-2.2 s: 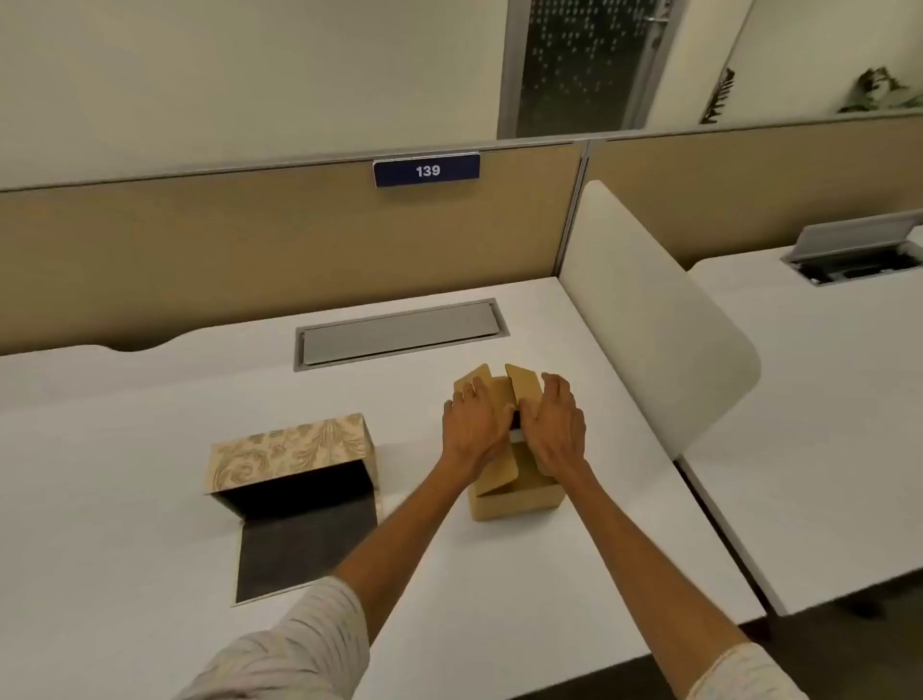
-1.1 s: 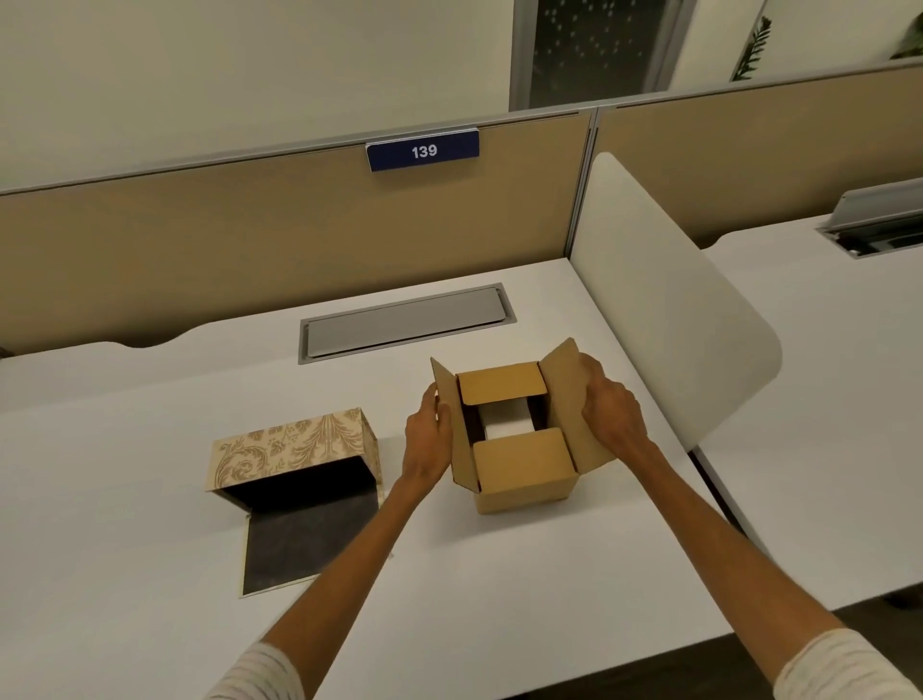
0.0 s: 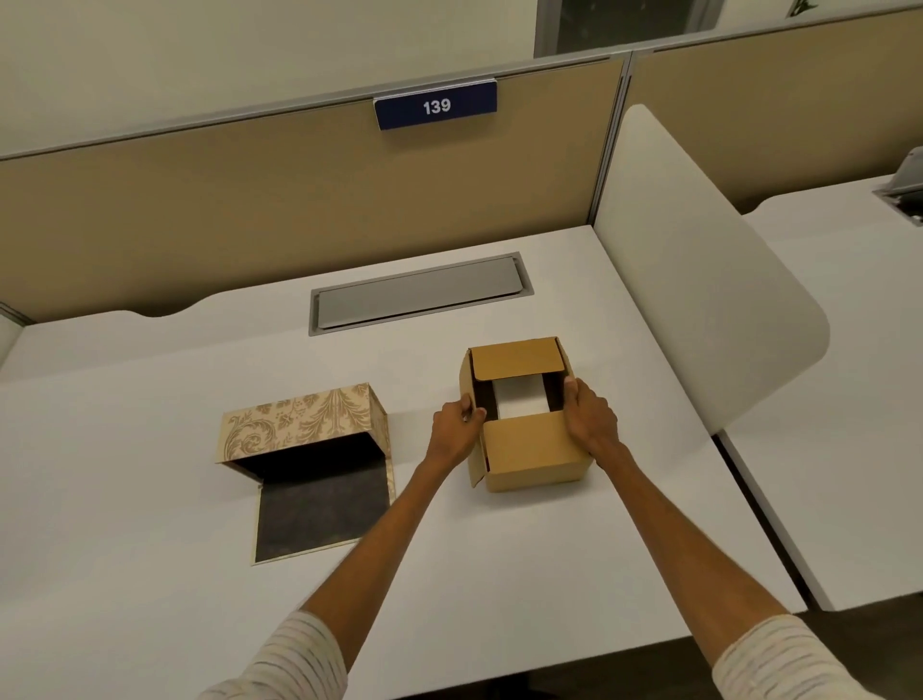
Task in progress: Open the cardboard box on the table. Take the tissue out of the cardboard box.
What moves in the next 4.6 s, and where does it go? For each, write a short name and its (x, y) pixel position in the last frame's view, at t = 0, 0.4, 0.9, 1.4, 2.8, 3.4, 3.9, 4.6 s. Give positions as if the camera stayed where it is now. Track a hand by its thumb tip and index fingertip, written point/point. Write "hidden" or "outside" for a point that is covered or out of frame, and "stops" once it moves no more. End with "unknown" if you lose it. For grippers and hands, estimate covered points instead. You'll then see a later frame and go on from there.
left hand: (480, 410)/(471, 423) (490, 386)/(471, 355) (480, 351)/(481, 346) (474, 342)/(452, 331) (470, 371)/(477, 363) (511, 386)/(497, 371) (522, 390)/(492, 376) (527, 381)/(475, 379)
right hand: (571, 377)/(566, 393) (563, 386)/(576, 365) (563, 411)/(560, 415) (567, 459)/(568, 462) (541, 492)/(536, 477) (523, 436)/(549, 418) (512, 441)/(550, 425) (503, 434)/(544, 422)

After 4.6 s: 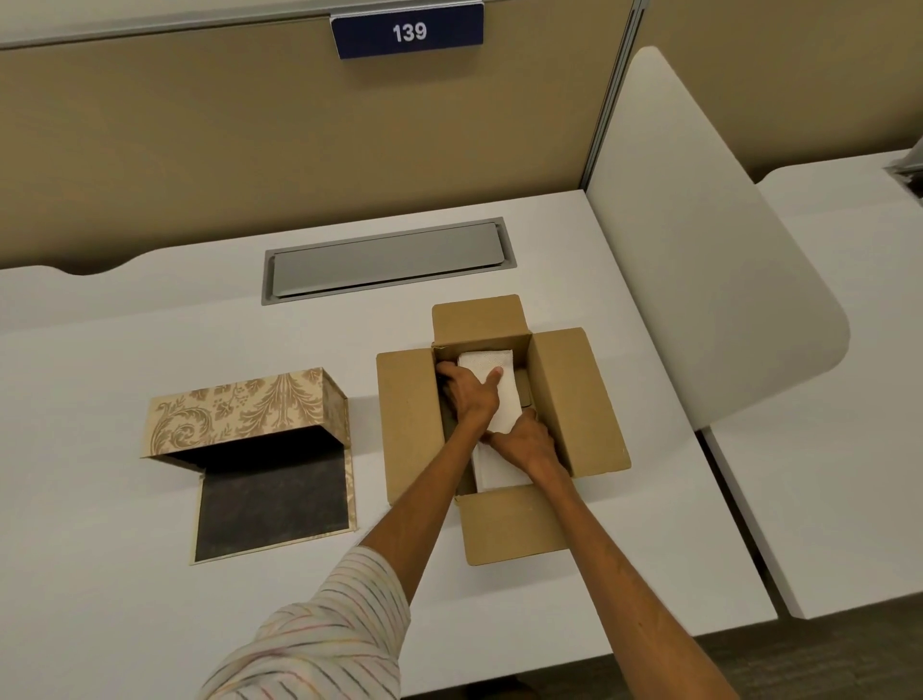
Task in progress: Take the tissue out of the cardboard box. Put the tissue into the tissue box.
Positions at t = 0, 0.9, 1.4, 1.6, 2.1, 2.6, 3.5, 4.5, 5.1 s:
stack of white tissues: (496, 420) (503, 418) (420, 451) (296, 499) (110, 534) (159, 516) (152, 519) (155, 512) (95, 563)
floral patterned tissue box: (251, 432) (251, 432) (251, 432) (251, 432) (251, 432) (251, 432) (251, 432) (251, 432) (232, 426)
left hand: (504, 369)/(447, 364) (506, 354)/(463, 364) (419, 333)/(404, 324) (327, 368)/(327, 351) (167, 473)/(176, 465) (184, 483)/(181, 478) (242, 530)/(221, 471) (234, 509)/(208, 464) (180, 446)/(173, 434)
right hand: (474, 429)/(520, 413) (477, 408)/(502, 408) (435, 406)/(463, 402) (378, 439)/(407, 430) (266, 450)/(303, 437) (302, 450)/(342, 447) (272, 515)/(275, 455) (270, 512)/(284, 450) (240, 437)/(261, 410)

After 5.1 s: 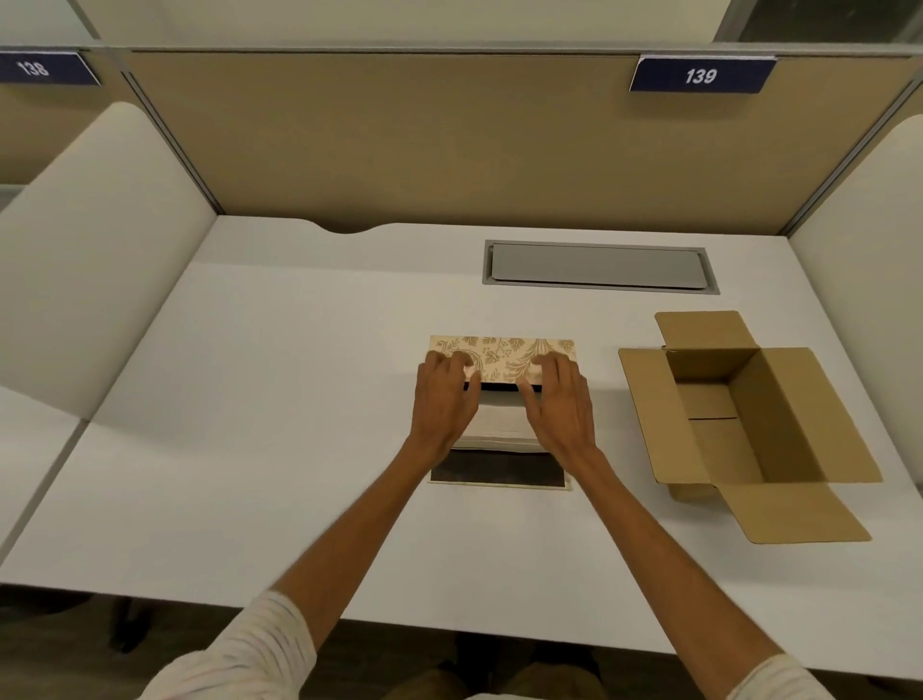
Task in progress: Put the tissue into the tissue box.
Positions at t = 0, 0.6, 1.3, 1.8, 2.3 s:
floral patterned tissue box: (502, 371) (502, 368) (502, 408) (499, 430) (499, 433)
left hand: (474, 375)/(466, 365) (492, 368)/(476, 333) (495, 436)/(468, 385) (494, 467)/(453, 402) (498, 469)/(452, 407)
right hand: (524, 378)/(537, 362) (510, 376)/(531, 337) (504, 437)/(536, 384) (500, 473)/(541, 410) (493, 468)/(540, 413)

